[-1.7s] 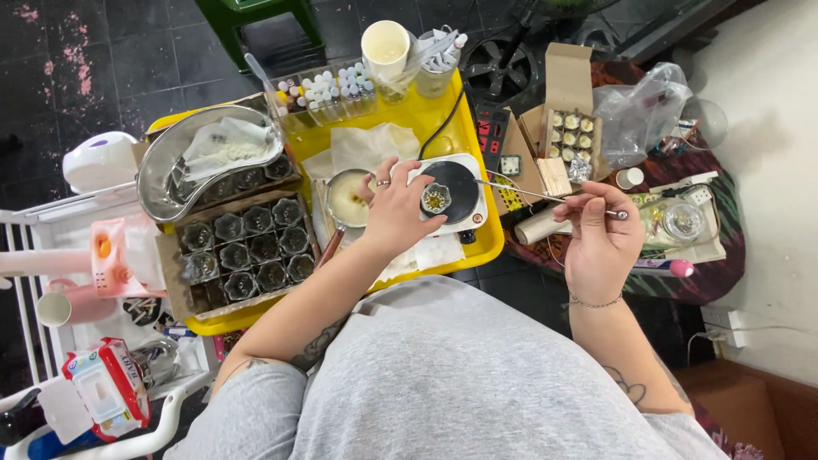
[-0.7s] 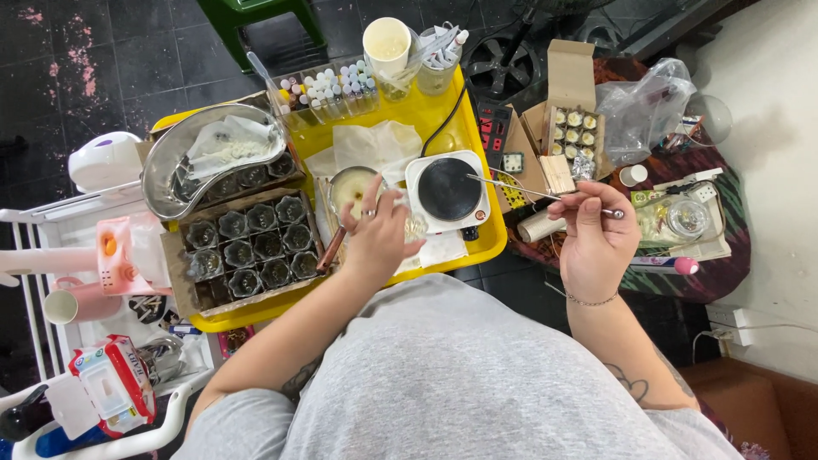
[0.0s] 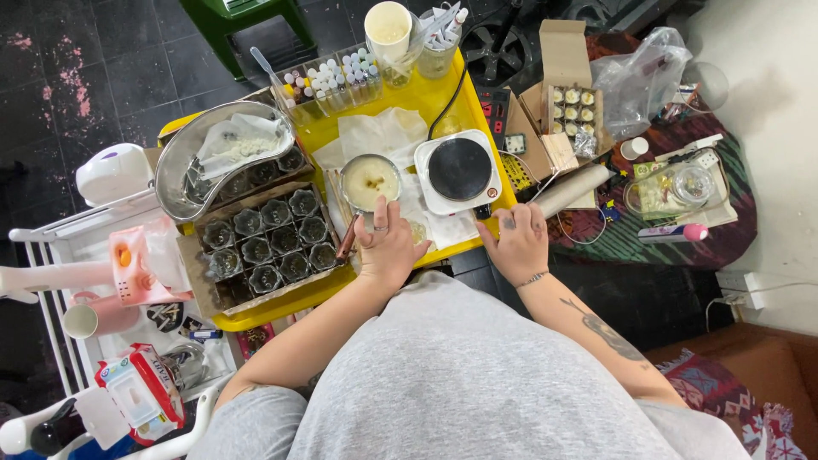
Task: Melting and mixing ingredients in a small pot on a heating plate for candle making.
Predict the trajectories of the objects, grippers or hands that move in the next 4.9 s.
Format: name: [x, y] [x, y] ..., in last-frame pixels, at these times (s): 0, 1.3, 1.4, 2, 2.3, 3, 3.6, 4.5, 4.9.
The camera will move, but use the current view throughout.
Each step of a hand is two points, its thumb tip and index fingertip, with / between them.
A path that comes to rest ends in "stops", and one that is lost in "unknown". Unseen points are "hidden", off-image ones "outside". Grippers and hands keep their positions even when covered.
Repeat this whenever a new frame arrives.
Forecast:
small faceted glass candle cup: [414, 231] [423, 240] [423, 240] [423, 240] [423, 240] [423, 240] [427, 267] [433, 273] [396, 260]
long thin metal stirring spoon: [543, 187] [552, 193] [553, 193] [555, 186] [561, 193] [587, 203] [531, 228] [518, 212] [511, 202]
left hand: [427, 244]/[394, 234] [408, 231]/[424, 226] [407, 231]/[420, 226] [397, 238]/[423, 209] [409, 230]/[424, 230] [444, 270]/[416, 229] [442, 276]/[409, 256] [445, 263]/[419, 250] [421, 249]/[390, 234]
right hand: [480, 224]/[496, 215] [478, 219]/[498, 214] [478, 217]/[498, 213] [477, 218]/[501, 213] [477, 228]/[512, 216] [503, 243]/[535, 232] [519, 249]/[527, 238] [554, 203]/[555, 201] [591, 186]/[560, 194]

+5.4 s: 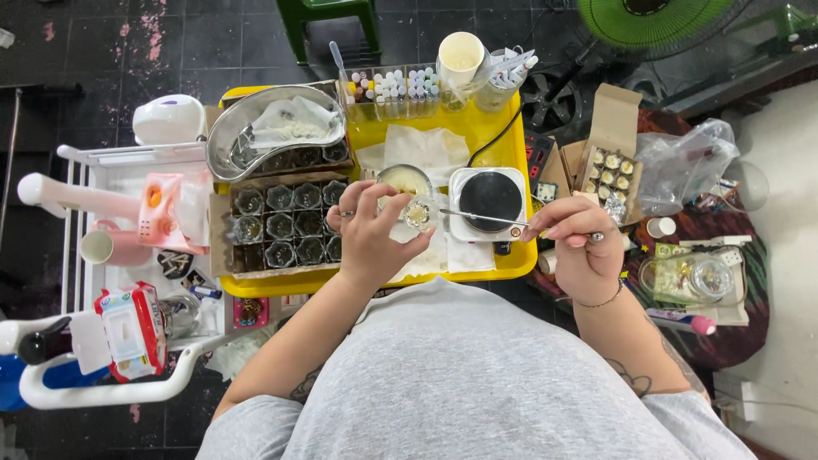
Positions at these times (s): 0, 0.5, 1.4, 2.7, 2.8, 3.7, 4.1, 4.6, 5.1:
small faceted glass candle cup: [415, 215] [407, 211] [409, 212] [408, 215] [408, 216] [407, 230] [416, 235] [423, 239] [422, 242]
long thin metal stirring spoon: [518, 224] [504, 227] [505, 233] [502, 230] [491, 227] [478, 230] [493, 228] [500, 223] [499, 216]
left hand: [428, 232]/[411, 202] [420, 232]/[407, 201] [421, 235]/[408, 202] [420, 235]/[408, 208] [422, 237]/[408, 208] [423, 243]/[401, 220] [431, 248]/[412, 223] [426, 262]/[421, 228] [423, 267]/[421, 236]
right hand: [571, 241]/[555, 233] [550, 248]/[538, 241] [554, 258]/[543, 248] [548, 253]/[539, 245] [543, 254]/[529, 247] [519, 241]/[511, 241] [546, 237]/[532, 241] [559, 215]/[544, 220] [554, 196]/[539, 206]

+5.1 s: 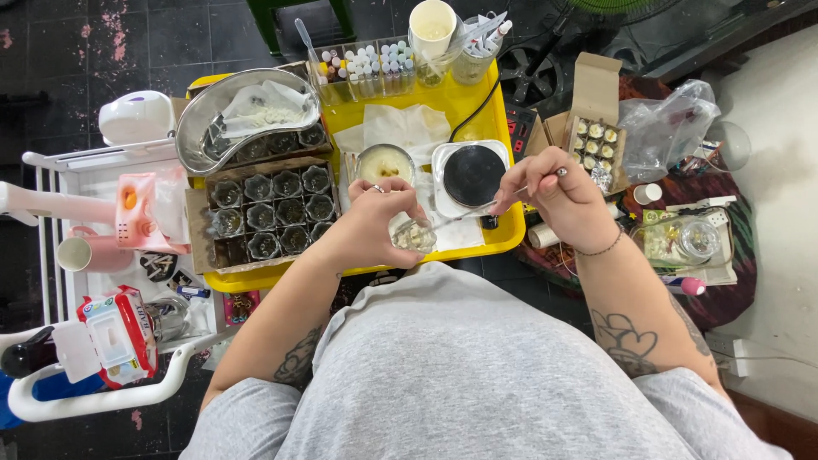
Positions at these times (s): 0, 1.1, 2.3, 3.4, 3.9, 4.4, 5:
small faceted glass candle cup: [413, 236] [408, 228] [409, 230] [407, 224] [409, 215] [405, 220] [403, 223]
left hand: [417, 261]/[413, 229] [414, 252]/[408, 218] [415, 255]/[410, 219] [417, 244]/[412, 209] [415, 231]/[408, 201] [416, 236]/[406, 204] [414, 239]/[404, 205]
right hand: [548, 178]/[533, 189] [552, 182]/[538, 186] [542, 188]/[529, 193] [566, 185]/[549, 190] [568, 190]/[551, 191] [555, 193]/[539, 192] [561, 181]/[543, 186]

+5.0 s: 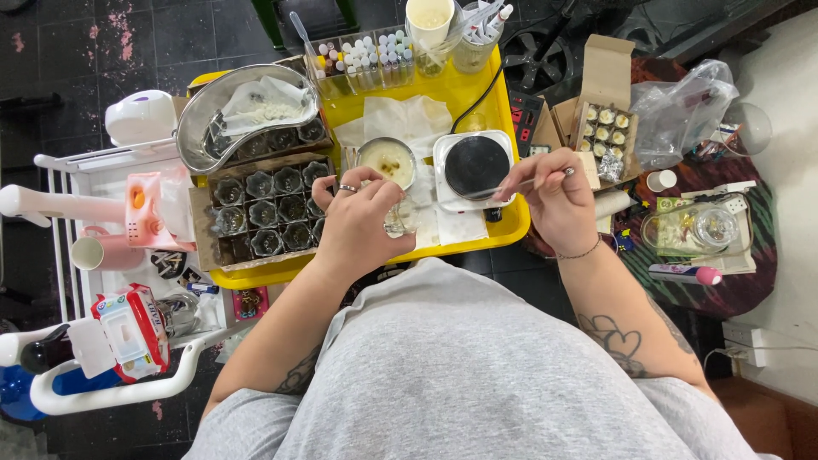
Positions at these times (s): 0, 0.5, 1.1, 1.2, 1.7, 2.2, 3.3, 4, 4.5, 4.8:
long thin metal stirring spoon: [493, 190] [485, 202] [491, 190] [491, 191] [492, 205] [491, 206] [485, 205] [476, 213] [480, 208] [476, 196]
left hand: [410, 237]/[398, 203] [408, 236]/[399, 204] [409, 236]/[398, 203] [410, 236]/[398, 204] [411, 231]/[398, 201] [405, 217]/[396, 199] stops
right hand: [556, 175]/[539, 181] [545, 192]/[531, 194] [558, 178]/[539, 182] [554, 182]/[542, 183] [555, 198]/[540, 196] [559, 210]/[540, 208] [545, 222]/[532, 212] [524, 232]/[517, 225] [534, 221]/[524, 215] [530, 203]/[521, 201]

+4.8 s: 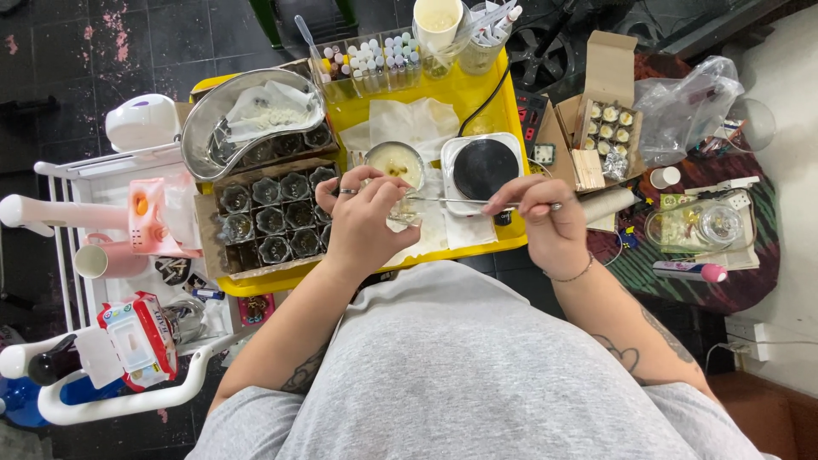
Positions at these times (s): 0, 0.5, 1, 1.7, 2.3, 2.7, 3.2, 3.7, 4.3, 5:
small faceted glass candle cup: [403, 212] [400, 171] hidden hidden hidden hidden [392, 174] [283, 243] [229, 271] hidden
long thin metal stirring spoon: [481, 202] [461, 169] [460, 159] [454, 159] [429, 181] [432, 175] [432, 176] [437, 201] [426, 196] [447, 192]
left hand: [413, 223]/[402, 199] [400, 198]/[393, 164] [391, 182]/[397, 148] [386, 178]/[390, 151] [382, 165]/[399, 154] [381, 172]/[399, 160] [382, 201]/[384, 158] [330, 240]/[298, 225] [268, 257]/[235, 255] [233, 233]/[255, 206]
right hand: [535, 209]/[525, 206] [507, 167]/[496, 172] [505, 149]/[492, 154] [496, 149]/[484, 153] [455, 180]/[447, 186] [458, 177]/[451, 181] [458, 179]/[451, 182] [466, 207]/[461, 210] [456, 198]/[449, 199] [482, 197]/[474, 197]

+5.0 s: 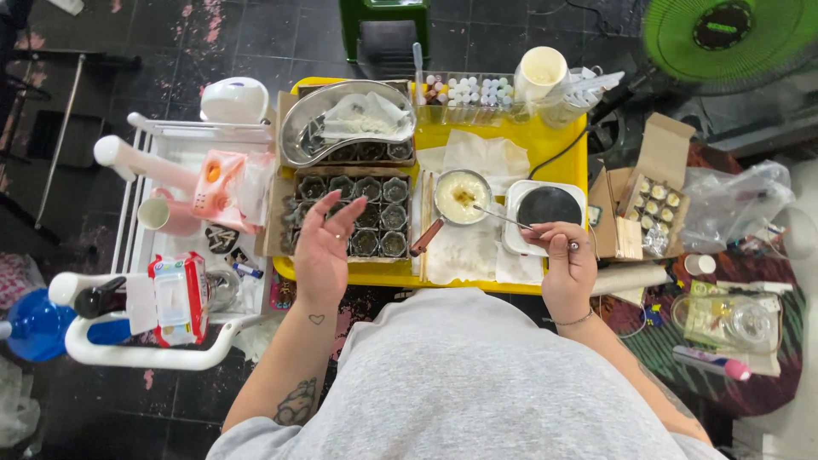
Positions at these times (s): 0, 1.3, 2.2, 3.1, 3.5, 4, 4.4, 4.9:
long thin metal stirring spoon: [521, 225] [567, 249] [539, 240] [538, 237] [538, 237] [538, 234] [533, 232] [544, 235]
left hand: [312, 215]/[336, 195] [440, 230]/[465, 184] [413, 204]/[431, 166] [429, 196]/[444, 152] [403, 211]/[441, 192] [406, 219]/[429, 191] [449, 239]/[424, 199] [450, 245]/[446, 251]
right hand: [557, 238]/[546, 236] [590, 268]/[580, 263] [562, 255]/[552, 254] [561, 253]/[551, 253] [560, 256]/[551, 256] [564, 254]/[555, 253] [562, 250]/[552, 249] [584, 253]/[570, 249]

